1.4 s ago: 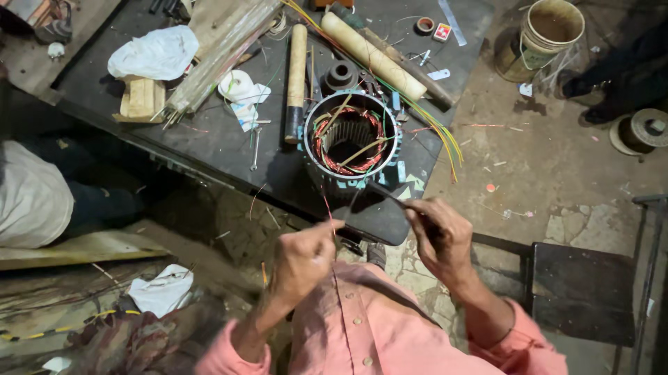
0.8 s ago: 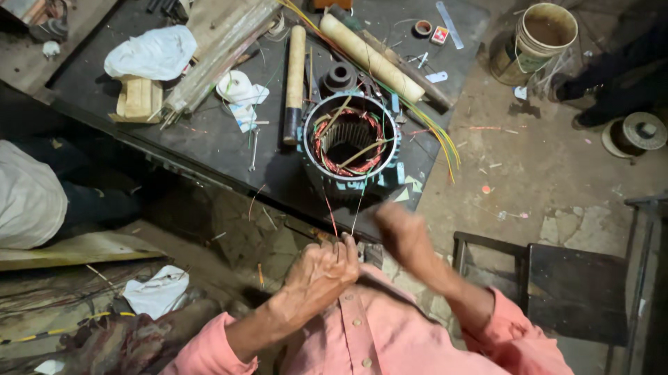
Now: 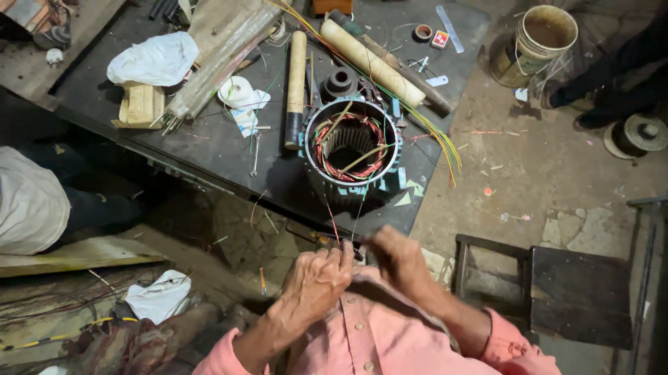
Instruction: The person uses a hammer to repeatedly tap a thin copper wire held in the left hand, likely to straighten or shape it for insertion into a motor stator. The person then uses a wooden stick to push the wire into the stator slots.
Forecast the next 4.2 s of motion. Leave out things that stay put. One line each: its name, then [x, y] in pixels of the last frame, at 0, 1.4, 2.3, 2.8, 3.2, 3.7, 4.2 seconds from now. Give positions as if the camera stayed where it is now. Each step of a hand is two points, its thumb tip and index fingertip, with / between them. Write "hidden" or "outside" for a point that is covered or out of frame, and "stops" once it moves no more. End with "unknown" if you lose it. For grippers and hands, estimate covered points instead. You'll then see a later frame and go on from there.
thin metal scraping knife: [360, 242] [365, 231] [355, 239] [353, 238] [374, 218] [354, 242] [388, 214]
thin copper lead wire with green sleeve: [357, 219] [357, 215] [354, 218] [356, 217] [353, 222] [352, 220] [344, 213]
left hand: [341, 268]/[346, 241] [342, 265]/[344, 234] [339, 265]/[342, 236] [342, 248]/[353, 243] [338, 257]/[352, 249] [335, 255]/[350, 248] [325, 247]/[325, 225]
right hand: [371, 243]/[369, 229] [384, 231]/[376, 219] [375, 236]/[367, 228] [373, 235]/[368, 227] [378, 243]/[370, 229] [373, 244]/[367, 234] [399, 225]/[399, 219]

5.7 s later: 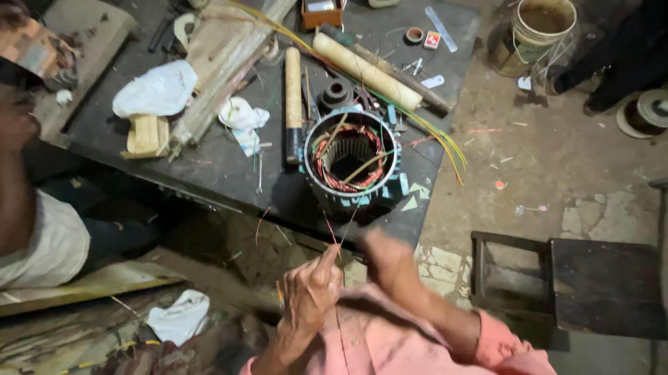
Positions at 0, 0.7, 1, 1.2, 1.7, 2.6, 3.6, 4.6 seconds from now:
thin metal scraping knife: [357, 240] [352, 250] [353, 254] [361, 247] [360, 237] [378, 210] [410, 230] [377, 217]
thin copper lead wire with green sleeve: [348, 226] [354, 222] [355, 226] [355, 227] [354, 226] [365, 229] [357, 223] [366, 231]
left hand: [330, 269]/[335, 247] [339, 261]/[351, 254] [338, 265]/[343, 247] [342, 269]/[344, 248] [342, 263]/[352, 254] [352, 274]/[353, 250] [335, 258]/[345, 242] [353, 280]/[355, 252]
right hand: [357, 268]/[355, 246] [362, 239]/[360, 233] [380, 256]/[370, 243] [378, 249]/[368, 234] [367, 237]/[365, 229] [380, 242]/[382, 232] [409, 227]/[408, 226] [373, 272]/[387, 240]

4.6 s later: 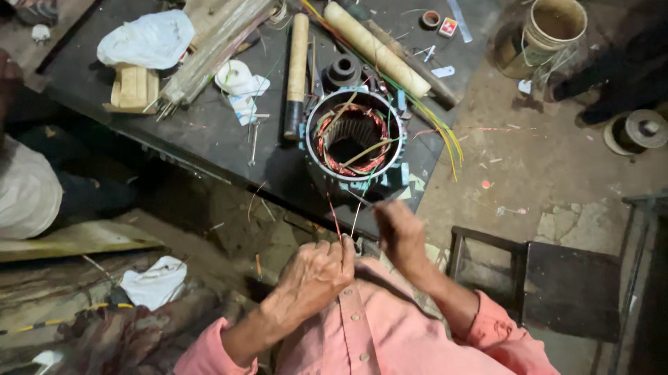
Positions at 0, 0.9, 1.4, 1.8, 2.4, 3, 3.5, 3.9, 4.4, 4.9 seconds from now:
thin metal scraping knife: [368, 204] [371, 213] [376, 199] [347, 235] [355, 236] [402, 206] [372, 205] [361, 227] [354, 226] [355, 235]
thin copper lead wire with green sleeve: [356, 217] [360, 212] [357, 216] [356, 212] [360, 208] [345, 202] [356, 211] stops
left hand: [335, 264]/[341, 236] [342, 264]/[346, 235] [339, 263]/[346, 236] [337, 263]/[343, 235] [341, 254]/[346, 237] [328, 228]/[334, 221] [340, 254]/[343, 228] [337, 242]/[349, 239] [335, 242]/[347, 237] [332, 241]/[343, 237]
right hand: [356, 258]/[375, 228] [382, 230]/[377, 221] [380, 228]/[374, 219] [367, 237]/[366, 228] [379, 241]/[371, 232] [412, 217]/[416, 212] [378, 231]/[371, 220] [375, 232]/[370, 221] [371, 231]/[366, 223] [368, 230]/[367, 224]

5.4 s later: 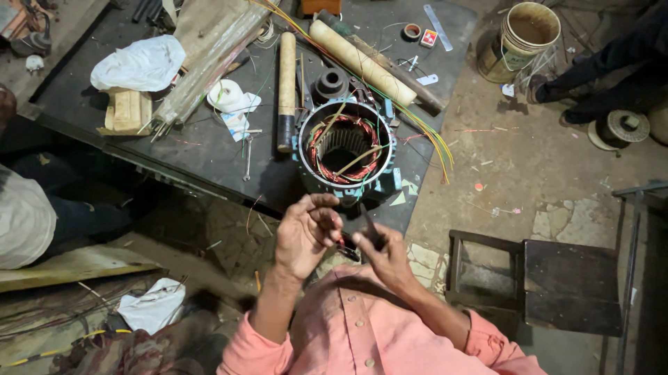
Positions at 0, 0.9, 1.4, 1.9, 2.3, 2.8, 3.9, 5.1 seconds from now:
thin metal scraping knife: [372, 227] [371, 172] [344, 238] [346, 241] [359, 221] [374, 213] [368, 206] [353, 237]
thin copper lead wire with green sleeve: [347, 205] [349, 212] [348, 221] [347, 219] [343, 224] [354, 217] [349, 221] [346, 219]
left hand: [306, 203]/[329, 205] [342, 240]/[349, 231] [336, 255]/[344, 254] [331, 255]/[344, 252] [331, 258]/[343, 251] [339, 268]/[342, 238] [337, 267]/[339, 244] [332, 257]/[342, 252]
right hand: [352, 234]/[354, 238] [348, 176]/[357, 172] [363, 240]/[358, 230] [349, 254]/[358, 234] [347, 256]/[356, 232] [384, 227]/[382, 220] [374, 241]/[367, 229] [365, 236]/[361, 228]

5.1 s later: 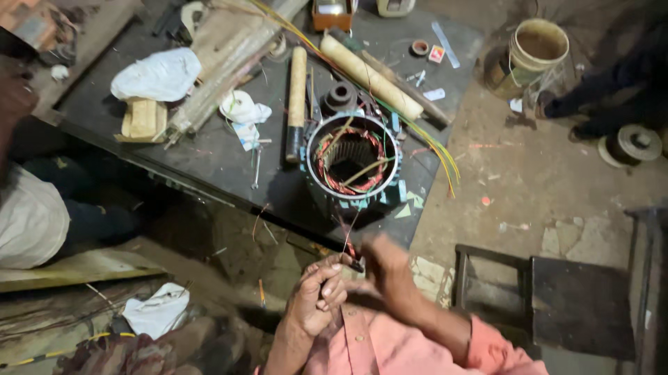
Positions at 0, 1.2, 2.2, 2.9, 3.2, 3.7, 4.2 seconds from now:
thin metal scraping knife: [358, 248] [332, 249] [358, 221] [348, 243] [345, 248] [347, 255] [361, 242]
left hand: [335, 268]/[346, 263] [321, 260]/[332, 256] [332, 259]/[343, 252] [335, 262]/[345, 257] [333, 261]/[345, 255] [330, 266]/[336, 247] [337, 276]/[337, 250]
right hand: [370, 247]/[366, 238] [352, 244]/[342, 231] [361, 248]/[358, 232] [366, 244]/[363, 239] [365, 246]/[361, 242] [370, 254]/[363, 238] [368, 249]/[364, 238]

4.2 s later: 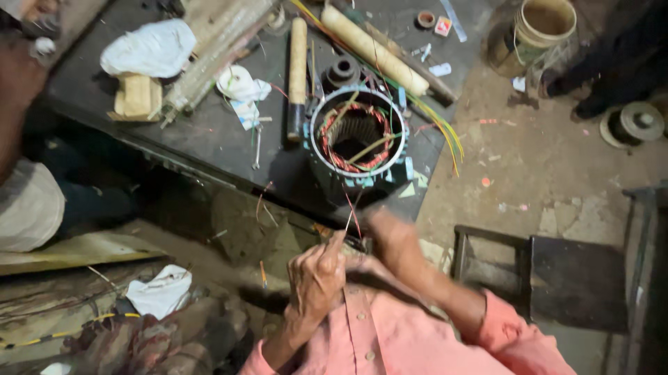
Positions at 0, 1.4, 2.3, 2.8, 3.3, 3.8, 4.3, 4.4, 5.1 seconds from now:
thin metal scraping knife: [364, 224] [378, 210] [374, 209] [396, 213] [364, 230] [369, 231] [375, 198] [359, 232] [405, 208]
thin copper lead wire with green sleeve: [352, 214] [361, 211] [357, 213] [357, 203] [365, 207] stops
left hand: [340, 258]/[340, 232] [350, 258]/[346, 233] [341, 257]/[345, 236] [346, 233]/[354, 227] [348, 256]/[355, 228] [342, 256]/[349, 229] [342, 258]/[350, 230] [339, 258]/[347, 227] [354, 244]/[366, 237]
right hand: [371, 231]/[368, 219] [387, 233]/[378, 220] [383, 239]/[378, 220] [408, 223]/[408, 217] [385, 232]/[372, 222] [383, 230]/[381, 225] [392, 222]/[384, 208] [383, 234]/[371, 222] [416, 218]/[415, 212]

